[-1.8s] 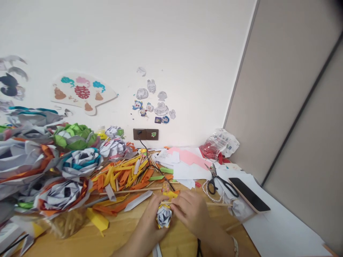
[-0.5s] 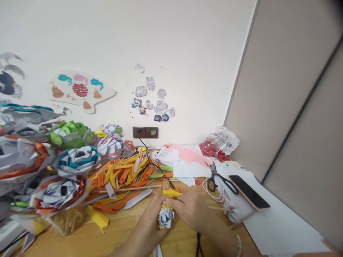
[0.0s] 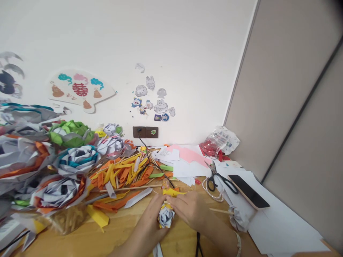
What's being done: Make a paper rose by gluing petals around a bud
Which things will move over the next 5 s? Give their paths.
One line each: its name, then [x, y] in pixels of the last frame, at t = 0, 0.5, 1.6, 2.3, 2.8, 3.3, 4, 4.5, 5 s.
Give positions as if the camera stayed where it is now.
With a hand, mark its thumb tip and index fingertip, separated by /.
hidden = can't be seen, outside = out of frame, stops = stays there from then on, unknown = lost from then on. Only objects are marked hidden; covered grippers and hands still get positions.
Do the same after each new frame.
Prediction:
white and yellow paper rose: [166, 216] [166, 215] [166, 214] [166, 215] [166, 215] [165, 214] [163, 203] [165, 206] [167, 209]
wooden stick with white paper flower: [233, 216] [231, 213] [224, 204] [223, 203] [224, 203] [222, 200] [222, 200] [227, 206] [232, 211]
left hand: [165, 218]/[173, 198] [163, 217]/[171, 196] [159, 220]/[170, 192] [157, 221]/[169, 193] [157, 221]/[169, 193] [158, 218]/[170, 191] [164, 210]/[164, 192] [166, 216]/[165, 188] [161, 221]/[169, 194]
right hand: [172, 205]/[166, 199] [172, 204]/[169, 203] [173, 202]/[171, 201] [174, 203]/[170, 202] [175, 202]/[170, 203] [175, 204]/[168, 199] [181, 196]/[175, 186] [178, 195]/[175, 195] [175, 197]/[175, 202]

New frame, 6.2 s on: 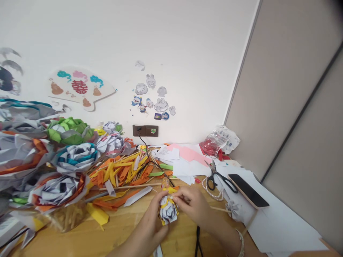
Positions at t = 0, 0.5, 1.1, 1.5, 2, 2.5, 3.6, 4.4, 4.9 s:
white and yellow paper rose: [168, 211] [168, 208] [168, 208] [168, 208] [166, 204] [168, 208] [168, 216] [169, 218] [170, 219]
wooden stick with white paper flower: [231, 211] [227, 207] [224, 204] [223, 202] [225, 201] [226, 198] [226, 186] [235, 201] [238, 205]
left hand: [161, 222]/[168, 194] [160, 220]/[167, 191] [159, 220]/[167, 192] [160, 220]/[167, 192] [160, 218]/[165, 190] [170, 222]/[174, 193] [164, 225]/[176, 199] [166, 227]/[178, 203] [166, 225]/[177, 200]
right hand: [174, 198]/[172, 202] [175, 196]/[172, 192] [175, 198]/[172, 197] [177, 198]/[171, 196] [178, 196]/[171, 185] [178, 196]/[176, 196] [173, 206]/[174, 205] [176, 207]/[171, 205] [174, 206]/[175, 207]

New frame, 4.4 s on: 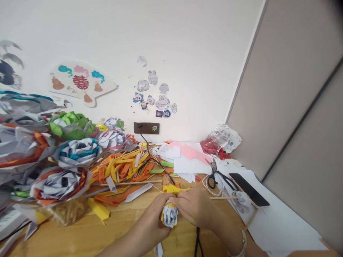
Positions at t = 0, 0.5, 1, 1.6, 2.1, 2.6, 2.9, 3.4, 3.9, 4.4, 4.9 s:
white and yellow paper rose: [170, 215] [170, 216] [170, 216] [170, 214] [170, 213] [169, 213] [168, 209] [165, 201] [169, 199] [169, 199] [164, 199]
wooden stick with white paper flower: [236, 199] [239, 203] [236, 201] [225, 197] [227, 194] [223, 187] [220, 189] [228, 202] [234, 209] [232, 211] [231, 212]
left hand: [166, 223]/[179, 200] [167, 221]/[177, 197] [165, 224]/[174, 192] [165, 221]/[174, 190] [165, 222]/[174, 190] [165, 222]/[174, 190] [166, 219]/[171, 192] [172, 218]/[169, 186] [174, 216]/[170, 185] [172, 211]/[169, 184] [168, 207]/[165, 185]
right hand: [176, 204]/[171, 202] [174, 203]/[175, 204] [174, 204]/[173, 203] [175, 202]/[172, 202] [175, 202]/[171, 200] [177, 202]/[170, 199] [179, 198]/[170, 191] [183, 189]/[179, 189] [182, 188]/[177, 187] [180, 189]/[175, 189] [179, 190]/[175, 191]

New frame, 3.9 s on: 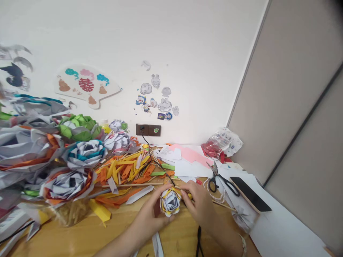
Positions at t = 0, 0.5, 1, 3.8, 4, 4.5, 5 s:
white and yellow paper rose: [170, 202] [171, 201] [165, 202] hidden [166, 210] stops
wooden stick with white paper flower: [236, 213] [234, 215] [233, 216] hidden [231, 218] [233, 222] [232, 217]
left hand: [175, 219]/[172, 188] [174, 214]/[171, 187] [170, 209]/[167, 187] unknown

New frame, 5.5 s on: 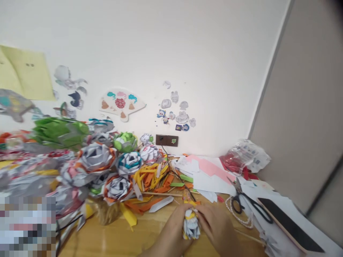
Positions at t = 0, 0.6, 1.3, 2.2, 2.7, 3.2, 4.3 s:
white and yellow paper rose: [191, 225] [190, 225] [190, 224] [189, 223] [190, 226] [187, 218] [190, 225]
wooden stick with white paper flower: [266, 243] [268, 244] [270, 245] [254, 227] [251, 225] [255, 226] [267, 228]
left hand: [189, 233]/[195, 209] [189, 232]/[196, 210] [190, 232]/[196, 210] [186, 231]/[192, 207] [186, 231]/[194, 209] [188, 224]/[189, 203] [191, 235]/[194, 209]
right hand: [199, 214]/[194, 211] [200, 214]/[195, 208] [200, 211]/[195, 210] [198, 210]/[193, 212] [199, 212]/[194, 211] [207, 206]/[200, 200] [199, 213]/[194, 211]

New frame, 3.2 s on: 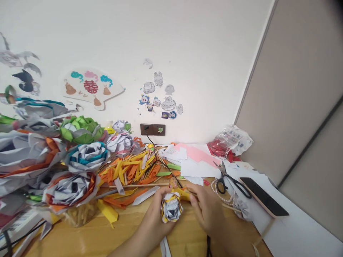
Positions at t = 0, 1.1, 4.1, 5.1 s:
wooden stick with white paper flower: [238, 208] [249, 208] hidden [237, 206]
left hand: [173, 213]/[174, 193] [176, 223]/[180, 198] unknown
right hand: [191, 194]/[185, 188] [184, 202]/[179, 200] unknown

